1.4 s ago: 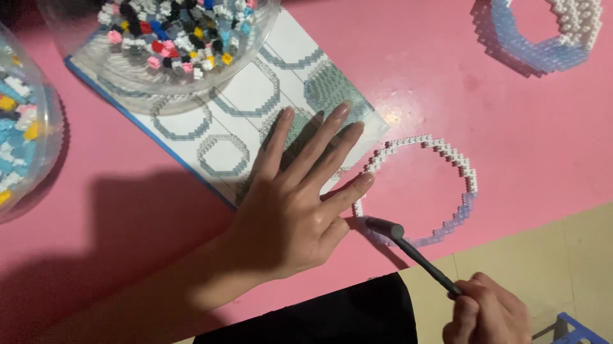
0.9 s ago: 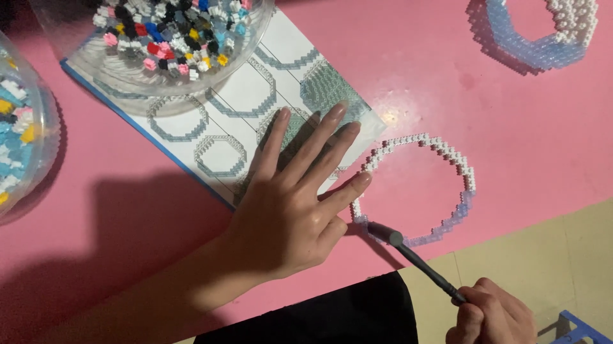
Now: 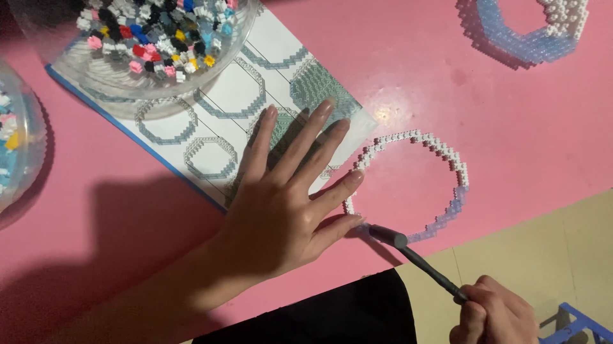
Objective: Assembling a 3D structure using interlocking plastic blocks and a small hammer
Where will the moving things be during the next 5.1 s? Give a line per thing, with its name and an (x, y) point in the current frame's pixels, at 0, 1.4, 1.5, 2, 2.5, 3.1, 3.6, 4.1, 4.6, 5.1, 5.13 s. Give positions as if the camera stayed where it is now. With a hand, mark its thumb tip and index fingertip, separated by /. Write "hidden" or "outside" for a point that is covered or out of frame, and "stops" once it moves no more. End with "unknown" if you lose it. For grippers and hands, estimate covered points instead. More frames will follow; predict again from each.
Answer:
small black hammer: (418, 261) (440, 273) (441, 270) (468, 272) (458, 269) (464, 277) (479, 264) (477, 264) (497, 261) (492, 244) (500, 246)
right hand: (484, 288)/(462, 301) (491, 312)/(480, 317) (490, 307)/(480, 311) (508, 313)/(500, 318) (511, 311)/(494, 319) (523, 311)/(506, 331) (528, 299)/(512, 316) (533, 300)/(510, 304) (540, 296)/(520, 306) (544, 295)/(518, 297) (546, 296)/(519, 296)

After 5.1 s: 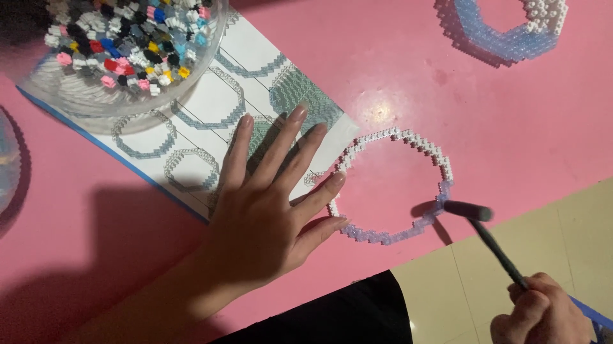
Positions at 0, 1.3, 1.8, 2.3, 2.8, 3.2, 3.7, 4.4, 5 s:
small black hammer: (491, 243) (494, 220) (499, 220) (504, 204) (492, 205) (508, 206) (487, 198) (483, 191) (474, 184)
right hand: (538, 291)/(512, 293) (547, 273)/(517, 275) (533, 276)/(521, 282) (538, 262)/(520, 270) (532, 258)/(510, 268) (549, 262)/(521, 267) (532, 253)/(509, 260) (538, 244)/(511, 256) (530, 237)/(500, 249)

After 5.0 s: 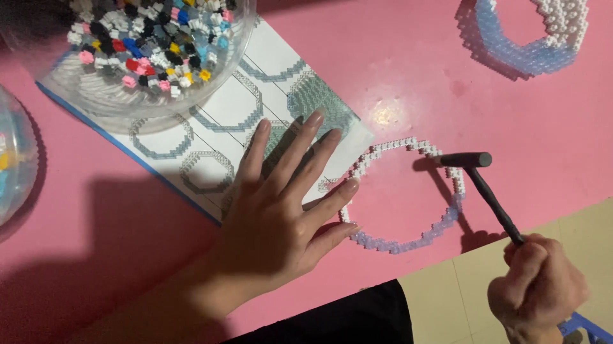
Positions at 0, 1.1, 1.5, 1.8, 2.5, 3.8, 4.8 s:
small black hammer: (486, 192) (479, 178) (459, 173) (518, 154) (409, 58) (395, 56) (395, 56)
thin white and lavender block ring: (402, 195) (404, 193) (404, 193) (403, 199) (403, 199) (404, 202) (391, 187)
clear tub of small multicolored blocks: (141, 45) (141, 45) (141, 45) (141, 45) (141, 45) (141, 45) outside
blue-edged instruction sheet: (226, 118) (226, 118) (226, 118) (226, 118) (226, 118) (212, 139) (188, 139)
left hand: (359, 223)/(356, 185) (361, 221)/(356, 182) (359, 221)/(357, 182) (354, 217)/(358, 181) (285, 330)/(328, 298) (242, 329)/(218, 236) (246, 324)/(220, 237)
right hand: (540, 248)/(509, 258) (534, 233)/(510, 239) (517, 225)/(494, 230) (566, 213)/(533, 220) (442, 86)/(462, 89) (392, 268)/(403, 148) (184, 78)/(215, 54)

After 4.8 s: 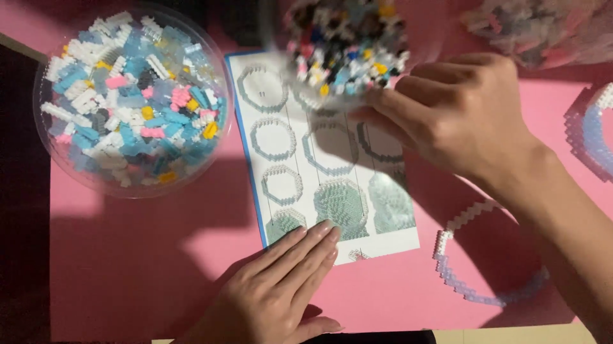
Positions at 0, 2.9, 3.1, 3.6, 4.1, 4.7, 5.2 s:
white and blue layered block structure: (602, 130) hidden outside (336, 327) (332, 249) (347, 231) (344, 227)
clear tub of small multicolored blocks: (350, 43) (363, 72) stops
left hand: (351, 326)/(334, 245) (352, 333)/(355, 306) (331, 313)/(331, 293) (314, 305)/(320, 270) (347, 295)/(337, 211) (348, 290)/(366, 185) (357, 296)/(356, 184)

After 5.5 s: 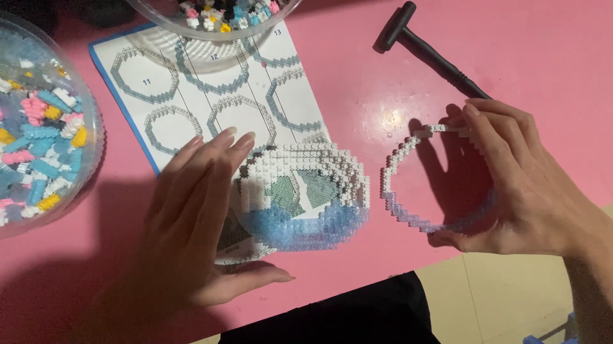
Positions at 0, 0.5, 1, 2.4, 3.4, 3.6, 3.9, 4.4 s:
thin white and lavender block ring: (441, 179) (441, 180) (443, 172) (470, 187) (292, 205) (294, 202) (296, 196) (303, 191)
left hand: (302, 282)/(250, 151) (312, 319)/(218, 186) (347, 323)/(323, 200) (406, 172)/(402, 143) (231, 173)/(235, 165) (239, 185)/(237, 161) (240, 180)/(233, 162) (270, 299)/(243, 126)
right hand: (436, 249)/(462, 109) (437, 257)/(475, 96) (437, 258)/(489, 92) (483, 122)/(488, 104) (291, 151)/(300, 141) (290, 150)/(300, 140) (296, 146)/(302, 130) (361, 285)/(376, 138)

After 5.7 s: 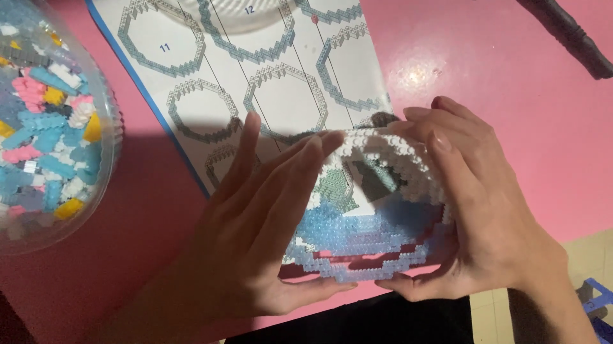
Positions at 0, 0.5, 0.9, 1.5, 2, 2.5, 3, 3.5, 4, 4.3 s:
thin white and lavender block ring: (367, 204) (371, 191) (369, 187) (368, 195) (369, 198) (368, 197) (367, 203) stops
left hand: (377, 286)/(314, 158) (373, 274)/(314, 140) (372, 268)/(308, 142) (373, 282)/(318, 142) (377, 278)/(322, 149) (372, 281)/(320, 145) (371, 278)/(318, 145) (373, 289)/(331, 144) (374, 280)/(329, 143) (374, 278)/(329, 142)
right hand: (381, 288)/(433, 139) (377, 266)/(427, 119) (380, 265)/(425, 110) (378, 274)/(423, 128) (380, 272)/(420, 131) (381, 270)/(414, 128) (377, 274)/(413, 135) (378, 276)/(409, 137) (377, 280)/(410, 144) (378, 288)/(406, 141)

